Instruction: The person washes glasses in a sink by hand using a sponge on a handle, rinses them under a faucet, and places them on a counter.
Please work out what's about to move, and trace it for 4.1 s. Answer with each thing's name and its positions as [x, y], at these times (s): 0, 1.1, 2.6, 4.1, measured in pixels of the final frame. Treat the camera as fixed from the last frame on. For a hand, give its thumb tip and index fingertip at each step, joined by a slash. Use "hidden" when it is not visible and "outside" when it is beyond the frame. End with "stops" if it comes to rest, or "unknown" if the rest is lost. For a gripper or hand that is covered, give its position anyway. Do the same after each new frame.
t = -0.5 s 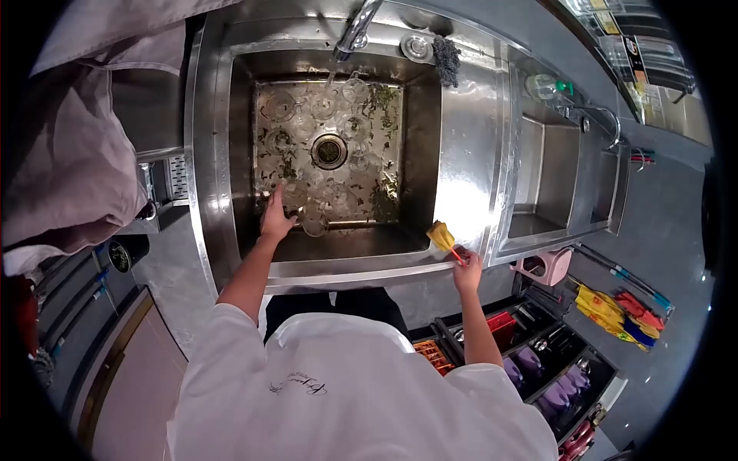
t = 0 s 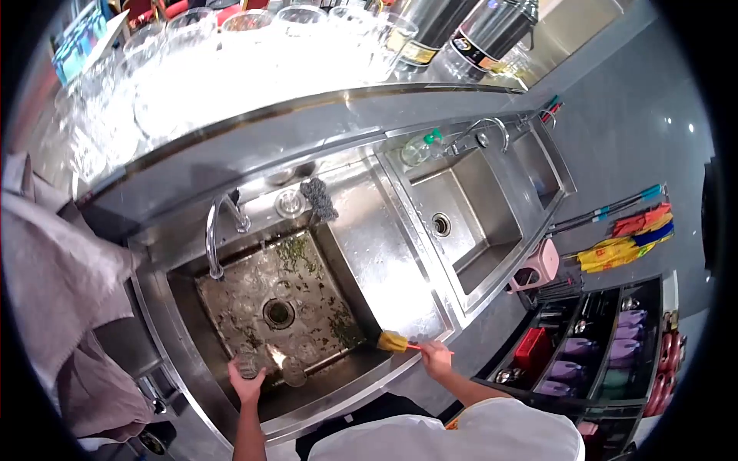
yellow sponge brush with orange handle: [397, 342] [290, 261] [470, 138] [251, 292]
clear drinking glass: [248, 364] [236, 291] [232, 280] [236, 288]
left hand: [263, 369]/[240, 355] [258, 294]/[236, 283] [249, 291]/[217, 259] [249, 301]/[233, 267]
right hand: [422, 351]/[419, 346] [324, 287]/[316, 275] [514, 79]/[522, 76] [285, 292]/[291, 290]

